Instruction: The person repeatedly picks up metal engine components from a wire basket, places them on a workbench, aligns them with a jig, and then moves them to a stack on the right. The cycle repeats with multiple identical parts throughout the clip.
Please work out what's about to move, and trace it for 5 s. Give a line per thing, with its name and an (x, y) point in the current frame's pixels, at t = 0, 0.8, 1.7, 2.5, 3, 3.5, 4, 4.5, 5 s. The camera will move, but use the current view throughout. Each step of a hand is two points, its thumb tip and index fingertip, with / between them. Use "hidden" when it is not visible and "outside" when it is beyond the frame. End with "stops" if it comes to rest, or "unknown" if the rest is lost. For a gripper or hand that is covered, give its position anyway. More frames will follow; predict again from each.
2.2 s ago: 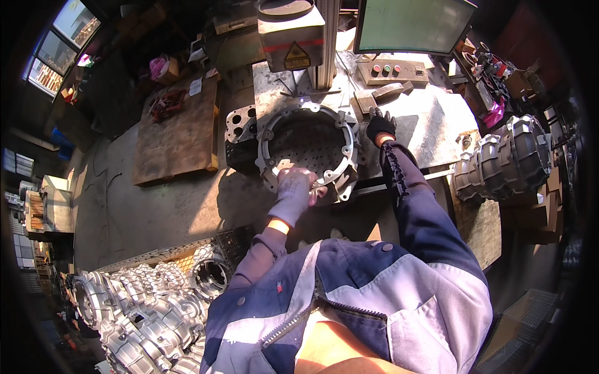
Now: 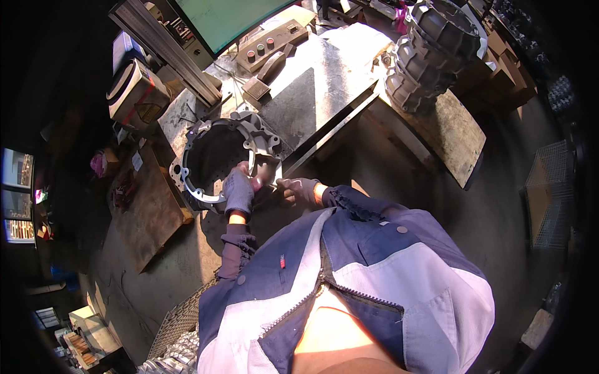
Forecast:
ring-shaped metal housing: (227, 161) (212, 159) (230, 149) (484, 146) (510, 137) (480, 141) hidden hidden hidden
left hand: (261, 179)/(249, 171) (269, 176)/(259, 175) (256, 167)/(249, 166) (464, 165)/(457, 158) (479, 137)/(478, 135) (454, 138)/(452, 134) (460, 199)/(462, 195) (401, 306)/(403, 303) outside
right hand: (284, 190)/(277, 194) (283, 188)/(280, 196) (266, 183)/(263, 192) (447, 187)/(436, 191) (473, 194)/(464, 190) (374, 245)/(369, 240) (357, 235)/(356, 230) (289, 352)/(291, 346) outside

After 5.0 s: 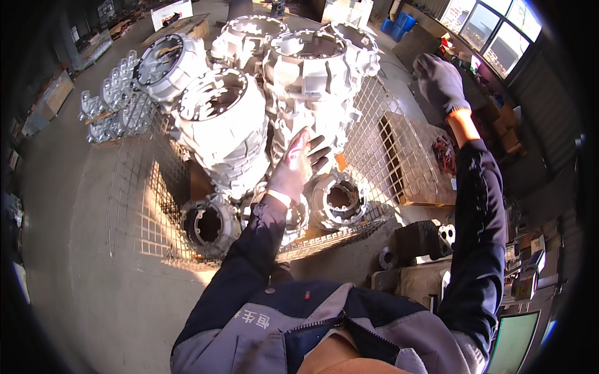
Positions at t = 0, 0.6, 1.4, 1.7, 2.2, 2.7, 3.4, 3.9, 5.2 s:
ring-shaped metal housing: (309, 67) (308, 70) (369, 130) (425, 234) (448, 294) (452, 295) (451, 295) (450, 297) (458, 297)
left hand: (301, 139)/(310, 131) (304, 100)/(311, 100) (298, 173)/(304, 176) (337, 239)/(335, 238) (403, 297)/(409, 294) (434, 307)/(429, 305) (442, 304)/(443, 301) stops
right hand: (421, 73)/(417, 62) (330, 42)/(332, 37) (435, 133)/(443, 118) (470, 257)/(477, 252) (472, 303)/(472, 303) (472, 307)/(472, 310) (418, 321)/(417, 317) (418, 320)/(417, 317) (422, 341)/(416, 343)

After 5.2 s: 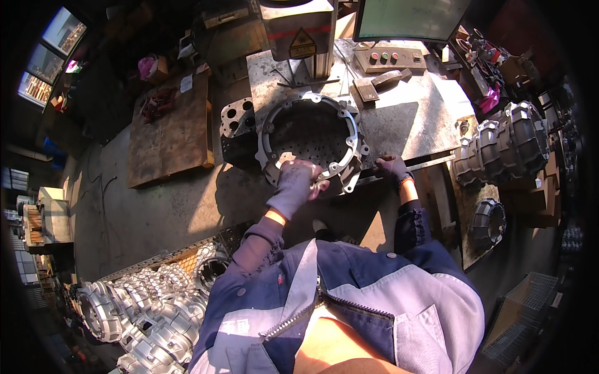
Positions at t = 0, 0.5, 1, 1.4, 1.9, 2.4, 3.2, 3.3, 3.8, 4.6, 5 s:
ring-shaped metal housing: (311, 143) (310, 143) (313, 146) (310, 148) (311, 143) (307, 140) (311, 141) (312, 144) (314, 146) (310, 139) (453, 190)
left hand: (320, 185)/(314, 180) (319, 181)/(314, 185) (323, 187)/(315, 181) (325, 184)/(316, 173) (322, 181)/(317, 168) (318, 182)/(314, 168) (342, 182)/(330, 159) (342, 183)/(331, 166) (345, 183)/(336, 169) (344, 170)/(332, 156) (463, 198)/(452, 181)
right hand: (375, 159)/(378, 160) (379, 115)/(372, 100) (381, 122)/(383, 109) (369, 199)/(369, 207) (334, 190)/(328, 187) (333, 188)/(327, 186) (340, 193)/(338, 189) (339, 201)/(340, 190) (335, 203)/(334, 188) (323, 195)/(321, 182) (453, 194)/(448, 186)

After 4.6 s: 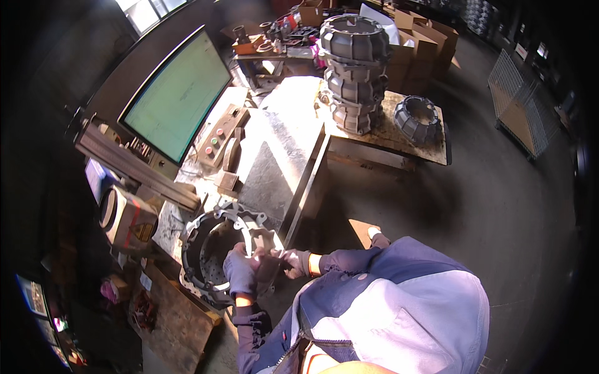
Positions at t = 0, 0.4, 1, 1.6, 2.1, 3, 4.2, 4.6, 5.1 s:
ring-shaped metal housing: (227, 254) (362, 150) (435, 85) (423, 97) (422, 100) hidden hidden hidden (423, 104)
ring-shaped metal housing: hidden hidden hidden hidden hidden hidden hidden outside (295, 340)
left hand: (262, 250)/(248, 250) (332, 173)/(317, 172) (367, 173)/(357, 171) (348, 288)/(345, 291) (355, 286)/(354, 292) (399, 362)/(401, 362) unknown
right hand: (281, 272)/(270, 266) (340, 168)/(330, 170) (423, 89)/(424, 89) (406, 119)/(406, 118) (416, 122)/(416, 117) (347, 235)/(345, 232) (361, 334)/(358, 336) outside (334, 307)/(326, 310)

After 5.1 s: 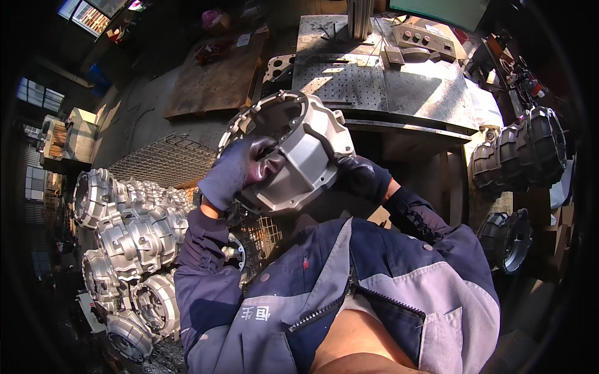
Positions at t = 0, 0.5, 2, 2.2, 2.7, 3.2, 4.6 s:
ring-shaped metal housing: (285, 152) (337, 72) (337, 84) stops
left hand: (268, 167)/(277, 146) (324, 73)/(326, 71) (341, 107)/(334, 101) (339, 106)/(335, 102) (338, 107)/(333, 103) (339, 111)/(333, 106) (340, 105)/(339, 101)
right hand: (336, 178)/(329, 172) (351, 130)/(352, 116) (359, 132)/(356, 130) (356, 133)/(354, 131) (356, 134)/(357, 133) (402, 82)/(401, 71) (363, 129)/(358, 135)

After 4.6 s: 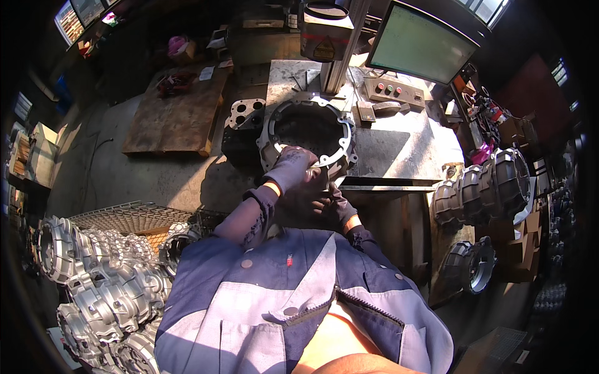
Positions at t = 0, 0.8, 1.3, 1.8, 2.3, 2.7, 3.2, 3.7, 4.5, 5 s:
ring-shaped metal housing: (307, 145) (310, 143) (307, 143) (306, 135) (305, 132) (318, 135) (384, 177) (477, 267) (503, 268) (494, 267)
left hand: (313, 173)/(312, 168) (315, 175)/(309, 165) (316, 179)/(311, 163) (331, 179)/(327, 161) (331, 182)/(324, 170) (322, 179)/(320, 165) (370, 211)/(365, 196) (440, 273)/(443, 268) (475, 282)/(478, 281) (445, 267)/(447, 259)
right hand: (332, 190)/(327, 195) (328, 193)/(321, 189) (328, 199)/(323, 197) (326, 199)/(322, 200) (315, 212)/(311, 211) (307, 204)/(304, 202) (323, 225)/(324, 216) (410, 273)/(414, 264) (454, 269)/(453, 264) (425, 280)/(419, 277)

